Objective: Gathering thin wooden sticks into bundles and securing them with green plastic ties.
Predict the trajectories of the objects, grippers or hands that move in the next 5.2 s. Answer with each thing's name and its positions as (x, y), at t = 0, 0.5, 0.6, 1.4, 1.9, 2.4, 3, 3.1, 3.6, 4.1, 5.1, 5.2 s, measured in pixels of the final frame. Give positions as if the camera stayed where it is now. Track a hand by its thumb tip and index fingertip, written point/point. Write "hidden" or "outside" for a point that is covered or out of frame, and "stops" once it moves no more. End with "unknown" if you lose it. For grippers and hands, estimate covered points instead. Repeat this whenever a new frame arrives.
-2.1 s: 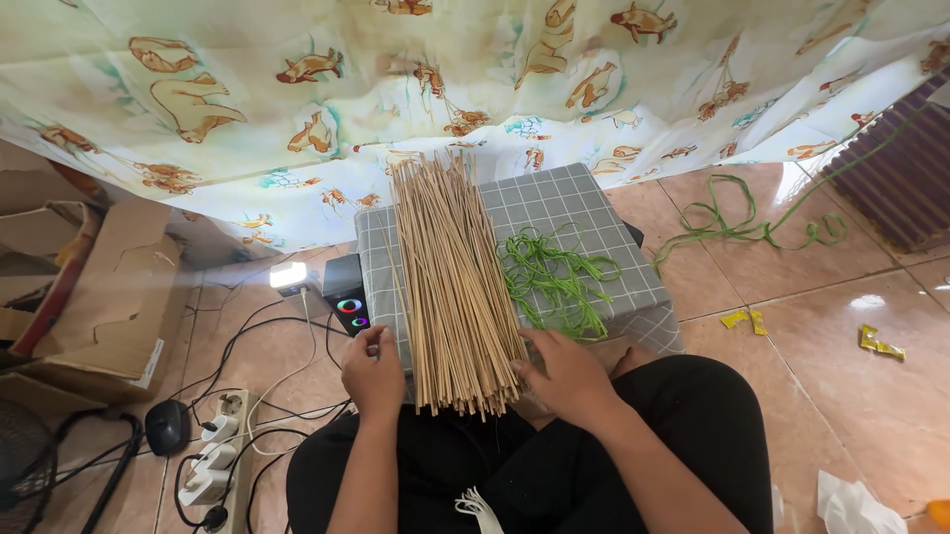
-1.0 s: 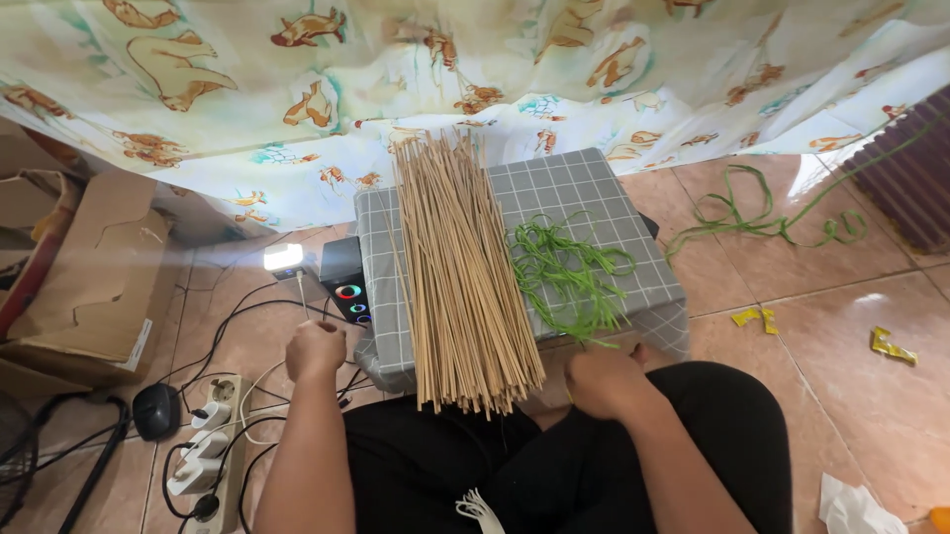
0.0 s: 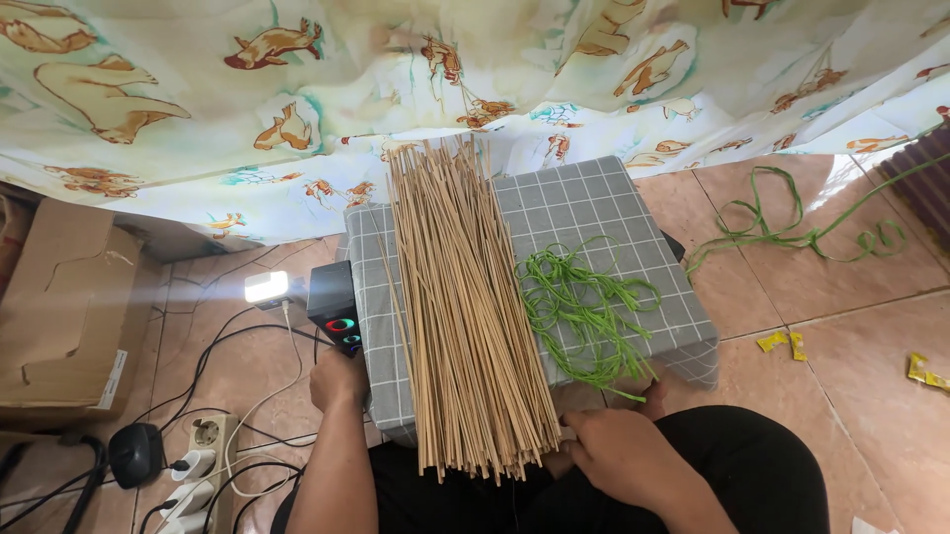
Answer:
bundle of thin wooden sticks: hidden hidden hidden hidden hidden (408, 296) (412, 304) (413, 306) (409, 312) (403, 305) (410, 301) (360, 255)
left hand: (360, 350)/(351, 356) (361, 356)/(341, 359) (359, 357)/(338, 362) (437, 342)/(413, 350) (448, 331)/(414, 331) (444, 315)/(403, 306) (429, 316)/(427, 314) (435, 312)/(429, 316) (431, 317)/(428, 325) (425, 309)/(429, 321) (463, 380)/(459, 373) (445, 376)/(437, 370)
right hand: (577, 448)/(583, 445) (577, 451)/(577, 428) (577, 453)/(577, 431) (512, 418)/(515, 354) (503, 420)/(495, 364) (503, 426)/(497, 368) (486, 458)/(473, 392) (484, 458)/(473, 396) (484, 454)/(477, 395) (481, 455)/(477, 396) (496, 428)/(484, 389) (498, 424)/(486, 385)

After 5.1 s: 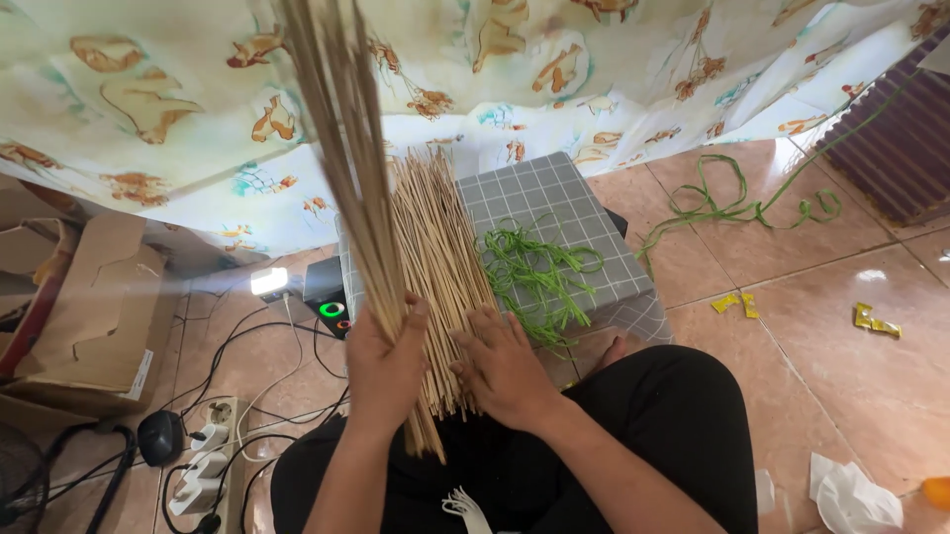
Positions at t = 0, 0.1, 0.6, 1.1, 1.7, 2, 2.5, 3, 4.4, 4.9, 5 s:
bundle of thin wooden sticks: (374, 245) (329, 200) (353, 205) (328, 199) (356, 230) (383, 245) (388, 264) (361, 266) (315, 214) (321, 203) (287, 195)
left hand: (417, 304)/(417, 303) (397, 289)/(393, 289) (379, 268)/(371, 286) (372, 271)/(367, 287) (402, 304)/(408, 306) (433, 311)/(442, 325) (431, 314)/(447, 322) (428, 302)/(431, 298) (375, 287)/(373, 295) (384, 286)/(381, 296) (385, 288)/(389, 297)
right hand: (459, 362)/(450, 336) (461, 360)/(452, 332) (471, 337)/(479, 311) (482, 321)/(490, 304) (496, 317)/(495, 297) (502, 307)/(502, 298) (506, 354)/(492, 314) (481, 367)/(465, 333) (480, 347)/(474, 315) (519, 325)/(506, 304) (524, 327)/(509, 305)

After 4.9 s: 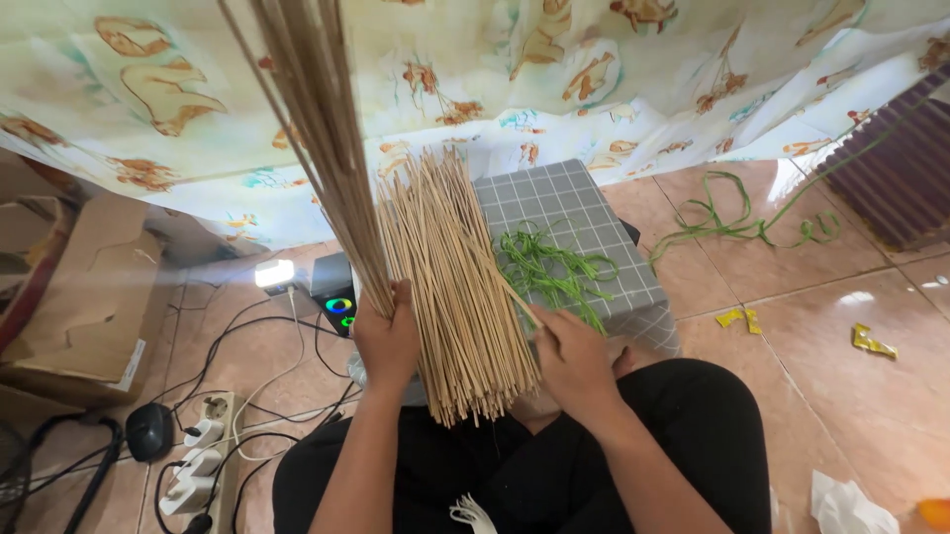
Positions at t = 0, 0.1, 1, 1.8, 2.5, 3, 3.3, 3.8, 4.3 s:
bundle of thin wooden sticks: (344, 193) (311, 182) (304, 214) (286, 177) (318, 242) (308, 213) (229, 185) (355, 193) (368, 192)
left hand: (404, 282)/(399, 292) (405, 285)/(408, 294) (450, 287)/(455, 285) (409, 286)/(412, 280) (445, 296)/(450, 310) (465, 308)/(460, 299) (402, 280)/(408, 308) (403, 268)/(395, 294) (414, 278)/(408, 297)
right hand: (543, 329)/(528, 307) (549, 331)/(533, 308) (534, 316)/(506, 302) (524, 344)/(513, 320) (501, 364)/(496, 351) (488, 355)/(480, 323) (489, 354)/(492, 309) (540, 267)/(550, 255) (557, 223)/(561, 221)

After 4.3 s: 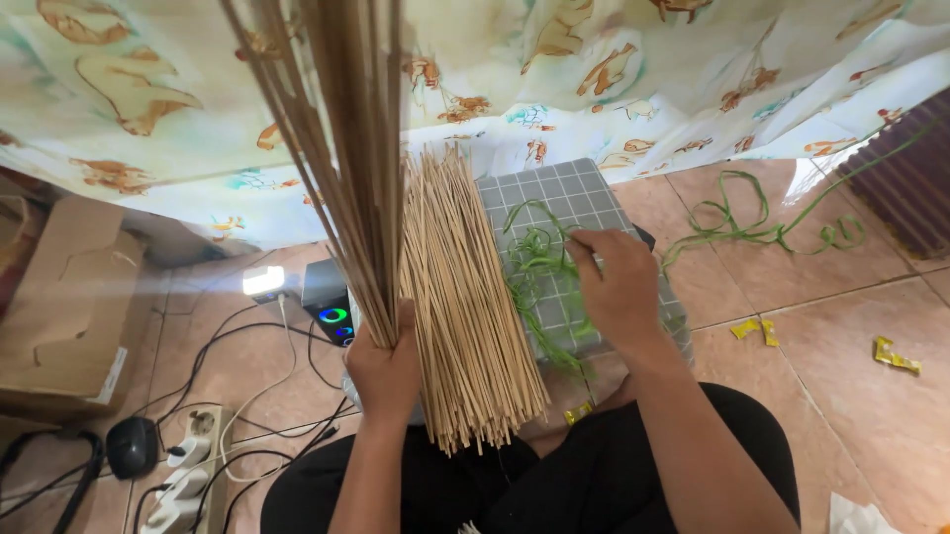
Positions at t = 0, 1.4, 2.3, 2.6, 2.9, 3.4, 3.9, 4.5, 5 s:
bundle of thin wooden sticks: (361, 208) (471, 173) (205, 195) outside (200, 220) (295, 260) (326, 270) (283, 294) (284, 396)
green plastic tie: (543, 230) (534, 275) (586, 246) (571, 309) (572, 473) (582, 519) (658, 488) (608, 479) (660, 422)
left hand: (413, 301)/(406, 321) (509, 305)/(487, 283) (316, 340)/(318, 341) (216, 354)/(221, 354) (350, 386)/(357, 375) (432, 367)/(447, 345) (471, 388)/(481, 425) (477, 412)/(494, 426) (504, 488)/(502, 405)
right hand: (568, 241)/(573, 238) (552, 250)/(542, 242) (803, 192)/(802, 196) (860, 303)/(854, 290) (800, 486)/(819, 391) (621, 418)/(625, 396) (511, 501)/(496, 458) (484, 499)/(485, 491) (535, 472)/(564, 448)

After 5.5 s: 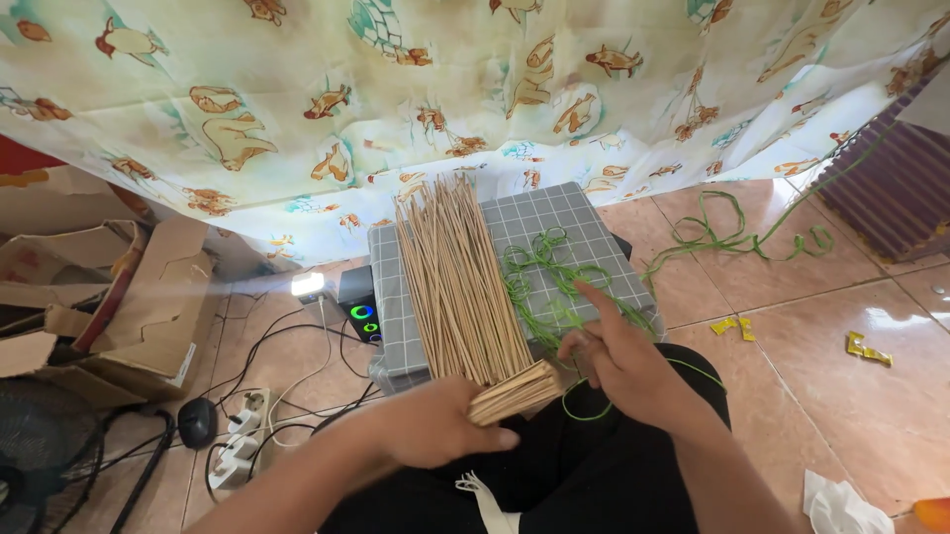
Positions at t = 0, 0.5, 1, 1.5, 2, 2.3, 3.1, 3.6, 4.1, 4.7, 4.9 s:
bundle of thin wooden sticks: (401, 438) (424, 494) (397, 458) (307, 398) (316, 394) (293, 409) (385, 438) (336, 437) (331, 420) (340, 470) (412, 480)
green plastic tie: (586, 408) (561, 372) (559, 382) (564, 378) (561, 410) (537, 370) (571, 415) (553, 434) (541, 442) (522, 445) (470, 372)
left hand: (496, 444)/(491, 437) (546, 442)/(546, 416) (498, 402)/(489, 402) (509, 384)/(497, 390) (501, 399)/(492, 403) (475, 367)/(466, 371) (513, 410)/(503, 398) (507, 409)/(499, 401) (500, 437)/(488, 426) (508, 450)/(487, 445) (503, 384)/(481, 400)
right hand: (589, 343)/(576, 286) (543, 372)/(535, 345) (546, 418)/(540, 375) (548, 330)/(542, 325) (553, 367)/(556, 367) (530, 460)/(535, 461) (544, 398)/(530, 394) (548, 365)/(534, 354) (551, 388)/(541, 389) (516, 376)/(522, 384) (505, 386)/(516, 401)

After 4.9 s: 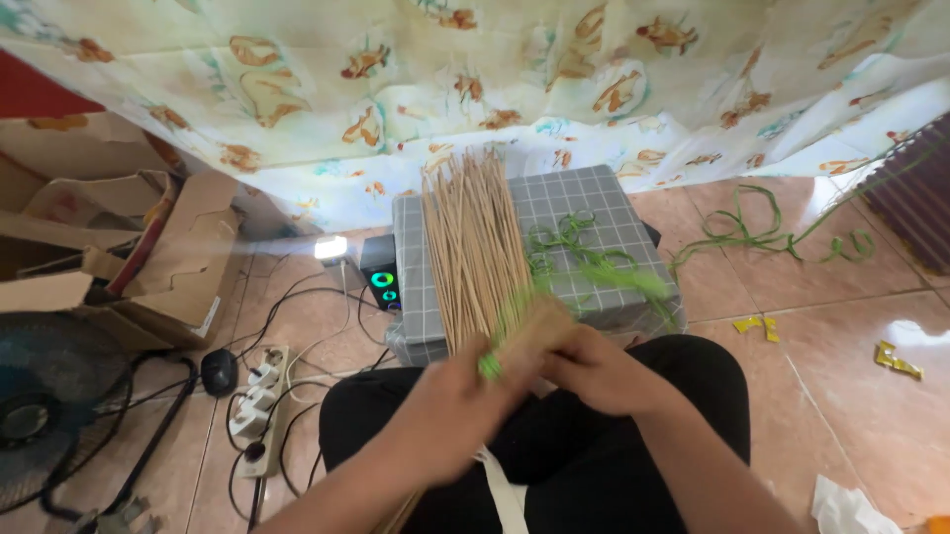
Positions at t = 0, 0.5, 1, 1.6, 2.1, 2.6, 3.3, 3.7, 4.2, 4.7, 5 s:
bundle of thin wooden sticks: (430, 460) (480, 428) (485, 427) (475, 421) (488, 418) (497, 429) (488, 419) (488, 416) (485, 421) (509, 418) (664, 240)
green plastic tie: (496, 356) (514, 329) (511, 320) (502, 328) (528, 334) (535, 322) (522, 319) (515, 316) (513, 326) (555, 306) (767, 341)
left hand: (530, 372)/(503, 386) (510, 320)/(526, 330) (497, 309)/(512, 318) (501, 319)/(514, 297) (494, 319)/(522, 318) (530, 332)/(535, 317) (504, 321)/(511, 332) (506, 318)/(512, 327) (485, 306)/(492, 299) (483, 321)/(470, 284) (383, 329)/(383, 314)
right hand: (531, 374)/(541, 390) (525, 339)/(532, 346) (594, 292)/(523, 304) (518, 328)/(502, 322) (513, 333)/(504, 328) (544, 305)/(540, 313) (530, 321)/(550, 287) (519, 321)/(519, 322) (554, 320)/(573, 346) (561, 329)/(551, 315) (735, 327)/(750, 304)

